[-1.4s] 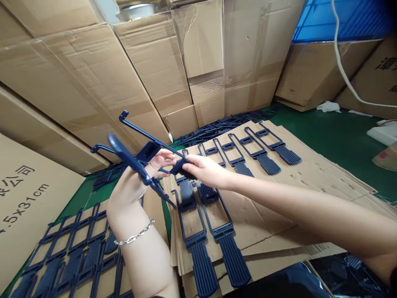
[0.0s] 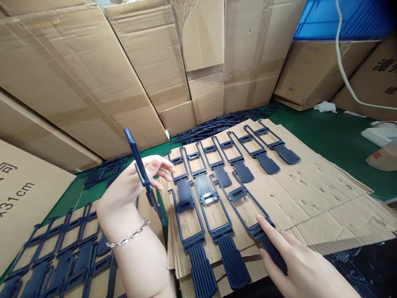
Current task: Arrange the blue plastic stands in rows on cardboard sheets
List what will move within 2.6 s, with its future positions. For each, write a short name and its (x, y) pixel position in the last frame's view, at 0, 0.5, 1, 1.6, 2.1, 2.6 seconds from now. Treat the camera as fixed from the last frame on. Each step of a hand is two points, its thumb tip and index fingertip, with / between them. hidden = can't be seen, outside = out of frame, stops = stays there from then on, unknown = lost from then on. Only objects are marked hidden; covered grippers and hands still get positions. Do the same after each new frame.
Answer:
blue plastic stand: (256, 223) (255, 224) (249, 222) (246, 220) stops
blue plastic stand: (143, 172) (149, 174) (155, 172) (172, 170) (190, 164) (294, 192)
left hand: (165, 162)/(173, 168) (171, 165)/(179, 166) (174, 163)/(181, 163) (181, 168)/(185, 170) (184, 167)/(186, 157) (153, 148)/(157, 143)
right hand: (269, 246)/(257, 214) (273, 250)/(254, 221) (260, 239)/(251, 214) (240, 219)/(237, 185) (202, 153)/(207, 162) (341, 227)/(320, 219)

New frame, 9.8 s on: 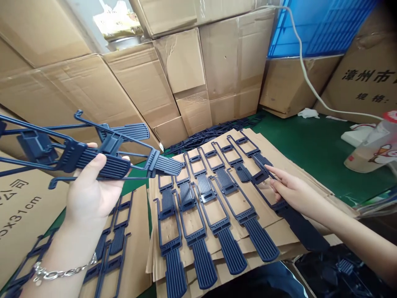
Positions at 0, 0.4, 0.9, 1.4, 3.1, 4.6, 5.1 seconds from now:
blue plastic stand: (278, 205) (272, 206) (265, 206) (269, 207) stops
bunch of blue plastic stands: (87, 153) (96, 154) (122, 157) (158, 167) hidden hidden hidden
blue plastic stand: (149, 162) (158, 164) (172, 170) (205, 200) (318, 202) (301, 200) (301, 200)
left hand: (110, 155)/(96, 145) (121, 156)/(113, 149) (138, 161)/(135, 150) (171, 175)/(169, 159) (206, 136)/(201, 131) (139, 226)/(147, 217) (143, 230)/(151, 221)
right hand: (269, 178)/(264, 165) (268, 183)/(260, 170) (269, 182)/(261, 168) (205, 157)/(196, 163) (348, 235)/(335, 211) (303, 174)/(307, 175) unknown

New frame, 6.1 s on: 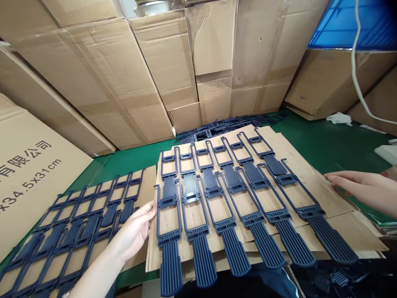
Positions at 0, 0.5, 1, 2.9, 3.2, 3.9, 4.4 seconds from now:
cardboard sheet with rows of stands: (237, 190) (221, 197) (219, 198) hidden (90, 223) stops
left hand: (159, 212)/(161, 198) (141, 225)/(142, 207) (138, 220)/(142, 206) unknown
right hand: (329, 179)/(324, 181) (294, 175)/(298, 181) (278, 173)/(277, 177) unknown

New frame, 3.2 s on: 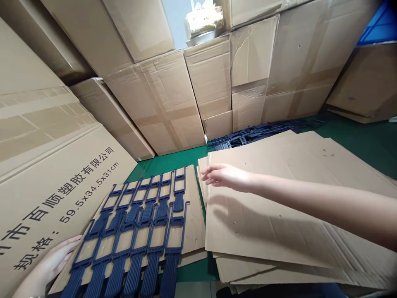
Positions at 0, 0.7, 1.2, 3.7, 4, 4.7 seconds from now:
bunch of blue plastic stands: hidden hidden hidden (186, 148) (213, 146) (197, 145)
blue plastic stand: hidden hidden hidden (212, 151) (235, 153) (221, 154)
left hand: (83, 234)/(84, 239) (156, 166)/(153, 165) (241, 137)/(239, 133) (195, 138)/(186, 137) (220, 130)/(218, 127) (201, 133)/(198, 131)
right hand: (208, 177)/(202, 175) (350, 145)/(344, 143) (375, 153)/(357, 154) unknown

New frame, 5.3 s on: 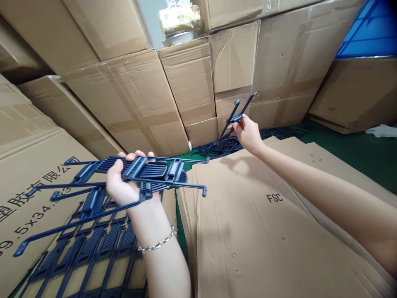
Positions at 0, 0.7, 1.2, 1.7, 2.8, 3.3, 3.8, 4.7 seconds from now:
bunch of blue plastic stands: (124, 178) (143, 173) (149, 171) (154, 170) (196, 167) (174, 167) (163, 169) (176, 168)
blue plastic stand: (234, 120) (222, 182) (220, 185) (212, 195) hidden (208, 195) stops
blue plastic stand: (158, 172) (165, 169) (169, 171) (175, 173) (206, 199) (241, 178) (245, 206) (235, 199)
left hand: (122, 161)/(124, 156) (140, 156)/(144, 155) (142, 155)/(147, 153) (152, 155)/(154, 153) (210, 162)/(215, 173) (185, 153)/(194, 156) (173, 152)/(183, 153) (191, 158)/(196, 158)
right hand: (234, 124)/(230, 123) (221, 162)/(227, 172) (210, 182)/(216, 188) (213, 194)/(212, 195) (217, 186)/(207, 174) (241, 170)/(245, 185) (218, 202)/(215, 188) (228, 197)/(225, 180)

